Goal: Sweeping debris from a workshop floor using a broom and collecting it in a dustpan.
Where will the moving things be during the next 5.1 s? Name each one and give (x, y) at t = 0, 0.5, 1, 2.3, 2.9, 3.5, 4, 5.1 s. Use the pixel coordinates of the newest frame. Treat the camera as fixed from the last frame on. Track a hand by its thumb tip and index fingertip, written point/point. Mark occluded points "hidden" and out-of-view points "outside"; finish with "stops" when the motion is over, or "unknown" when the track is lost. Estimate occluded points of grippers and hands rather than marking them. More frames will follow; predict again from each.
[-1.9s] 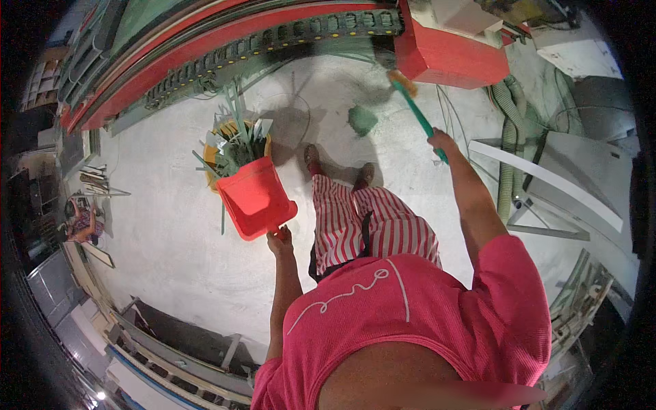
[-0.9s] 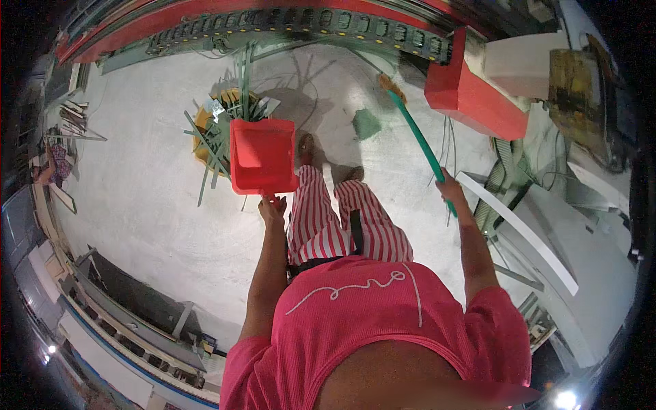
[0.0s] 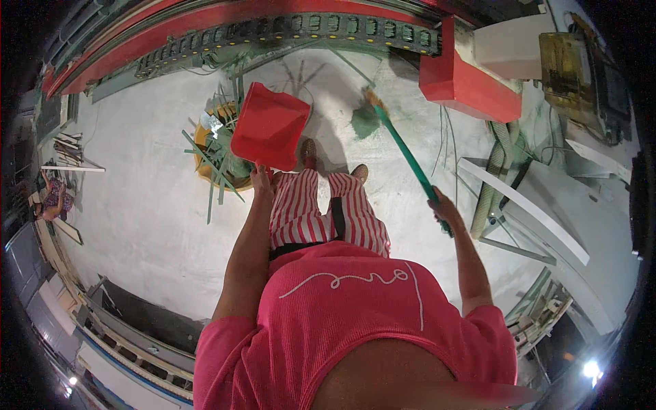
red plastic dustpan: (271, 128) (261, 125) (273, 122) (284, 120) (278, 124) (269, 121) (265, 120) (272, 156)
green-handled broom: (406, 154) (346, 122) (392, 159) (409, 185) (403, 166) (371, 149) (373, 182) (405, 183)
left hand: (261, 162)/(262, 163) (251, 157)/(253, 158) (256, 153)/(258, 154) (264, 150)/(262, 151) (260, 152)/(256, 154) (255, 145)/(255, 149) (253, 144)/(255, 148) (262, 188)/(266, 191)
right hand: (429, 201)/(432, 187) (366, 147)/(361, 148) (401, 182)/(399, 189) (418, 213)/(413, 215) (400, 200)/(404, 191) (379, 183)/(377, 173) (387, 211)/(380, 211) (406, 219)/(410, 208)

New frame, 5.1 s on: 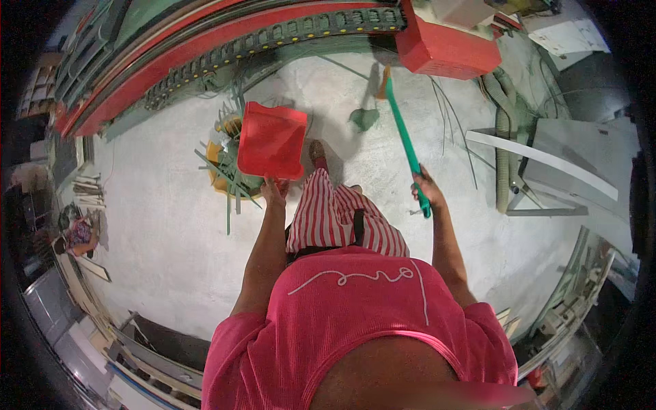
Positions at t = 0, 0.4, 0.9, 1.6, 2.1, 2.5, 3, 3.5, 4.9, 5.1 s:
red plastic dustpan: (273, 141) (259, 189) (260, 198) (275, 193) (275, 185) (274, 198) (270, 191) (314, 153) (345, 130) (349, 129)
green-handled broom: (405, 140) (395, 142) (425, 154) (404, 168) (395, 175) (401, 184) (408, 176) (410, 177) (397, 160) (400, 143)
left hand: (267, 172)/(273, 176) (262, 215)/(269, 218) (265, 219)/(271, 218) (277, 219)/(284, 216) (282, 213)/(284, 211) (278, 222)/(284, 221) (273, 218)/(278, 215) (301, 170)/(305, 174) (341, 139)/(342, 141) (341, 137)/(343, 139)
right hand: (414, 176)/(417, 165) (414, 168)/(413, 155) (434, 187)/(438, 177) (413, 205)/(413, 197) (413, 198)/(412, 198) (431, 213)/(429, 203) (440, 209)/(439, 192) (420, 240)/(428, 228) (396, 222)/(406, 212) (412, 196)/(417, 180)

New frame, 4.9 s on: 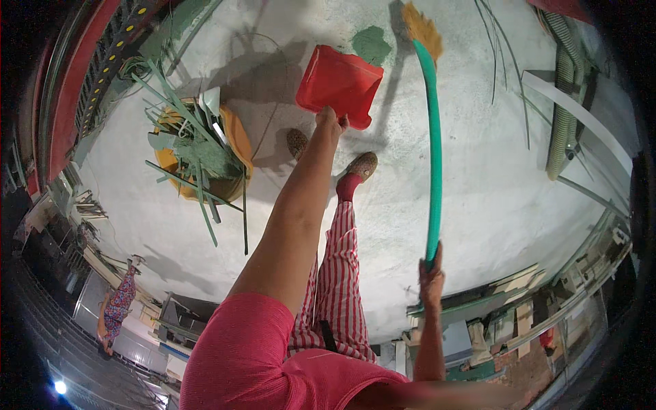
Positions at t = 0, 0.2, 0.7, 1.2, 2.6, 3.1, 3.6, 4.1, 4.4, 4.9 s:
red plastic dustpan: (339, 87) (344, 85) (340, 76) (334, 80) (312, 102) (303, 105) (301, 112) (295, 121) (297, 130) (285, 135)
green-handled broom: (435, 143) (442, 120) (429, 148) (418, 179) (382, 150) (394, 184) (377, 191) (390, 144) (387, 127) (390, 184)
pile of green dust: (371, 45) (371, 45) (358, 63) (342, 86) (322, 101) (317, 105) (315, 109) (318, 111) (324, 115) (316, 121)
left hand: (333, 106)/(337, 106) (332, 103)/(337, 104) (330, 88)/(334, 90) (325, 95)/(330, 98) (292, 126)/(295, 127) (289, 130)/(292, 131) (291, 135)/(295, 136) (300, 150)/(304, 151) (299, 160)/(304, 161) (287, 160)/(294, 161)
right hand: (427, 263)/(445, 245) (457, 227)/(470, 203) (462, 251)/(473, 221) (461, 313)/(472, 284) (434, 255)/(441, 222) (434, 327)/(446, 299) (414, 304)/(425, 273) (453, 287)/(466, 252) (459, 230)/(459, 191) (474, 310)/(480, 276)

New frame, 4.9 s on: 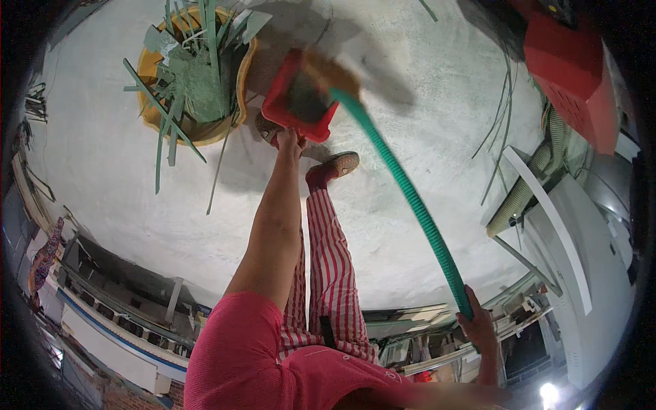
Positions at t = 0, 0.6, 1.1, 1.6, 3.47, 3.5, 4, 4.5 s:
red plastic dustpan: (302, 97) (300, 103) (326, 106) (161, 91) (120, 121) (125, 126) (128, 207) (119, 179)
green-handled broom: (408, 190) (371, 199) (462, 236) (426, 256) (284, 331) (303, 334) (437, 187) (422, 289)
pile of green dust: (306, 100) (298, 107) (332, 106) (160, 92) hidden hidden hidden hidden
left hand: (291, 124)/(298, 128) (284, 130)/(285, 130) (288, 140)/(294, 147) (174, 140)/(176, 133) (123, 166)/(124, 155) (126, 171)/(130, 161) (134, 251)/(147, 234) (126, 224)/(147, 212)
right hand: (462, 315)/(471, 287) (412, 309)/(422, 280) (429, 346)/(445, 327) (406, 370)/(422, 352) (312, 402)/(328, 378) (318, 401)/(336, 373) (430, 234)/(416, 237) (394, 333)/(390, 322)

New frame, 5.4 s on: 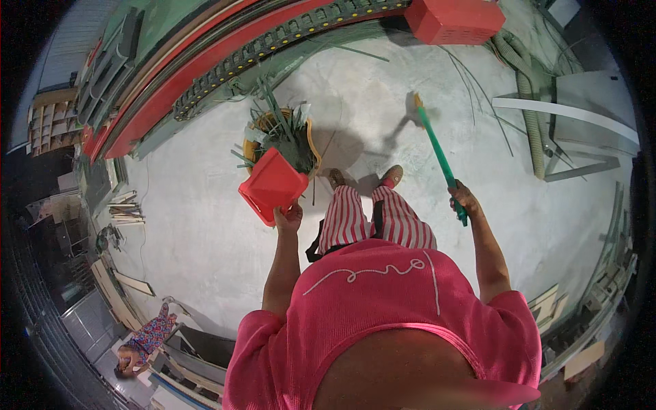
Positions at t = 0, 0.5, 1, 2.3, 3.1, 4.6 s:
red plastic dustpan: (273, 187) (293, 183) (297, 170) (287, 64) (287, 74) (295, 72)
green-handled broom: (441, 156) (429, 183) (472, 136) (438, 97) (436, 71) (455, 88)
left hand: (279, 204)/(288, 198) (296, 197)/(306, 192) (298, 184)/(308, 179) (281, 80)/(290, 81) (272, 89)/(281, 92) (278, 84)/(289, 88)
right hand: (452, 190)/(452, 187) (452, 197)/(448, 198) (487, 170)/(484, 165) (441, 115)/(439, 120) (435, 79)/(432, 85) (450, 98)/(446, 101)

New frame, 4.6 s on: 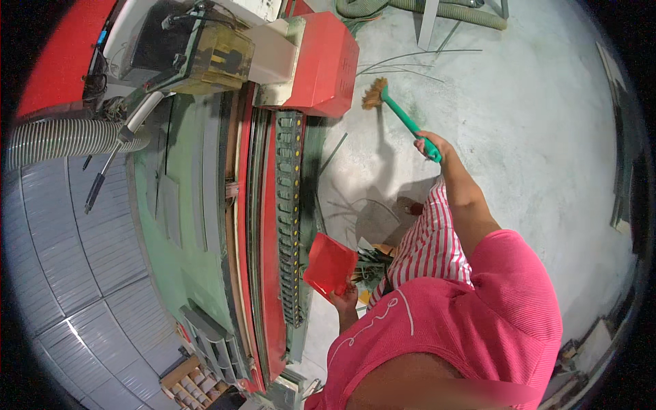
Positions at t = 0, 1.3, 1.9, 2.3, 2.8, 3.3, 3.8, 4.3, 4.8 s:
red plastic dustpan: (330, 266) (334, 228) (331, 217) (345, 208) (356, 200) (374, 236) (394, 255) (404, 251) (437, 280)
green-handled broom: (405, 121) (439, 135) (502, 123) (463, 120) (453, 103) (436, 104) (424, 93) (436, 116) (427, 167)
left hand: (333, 287)/(340, 278) (337, 252)/(346, 246) (338, 240)/(347, 235) (359, 226)/(369, 221) (367, 228)/(375, 222) (390, 251)/(394, 241) (408, 265)/(411, 255) (426, 262)/(427, 252) (458, 283)/(458, 273)
right hand: (415, 134)/(416, 139) (451, 150)/(452, 158) (506, 155)/(510, 154) (484, 152)/(486, 152) (485, 126)/(483, 121) (464, 116)/(460, 110) (457, 96)/(450, 87) (467, 114)/(460, 110) (457, 159)/(453, 159)

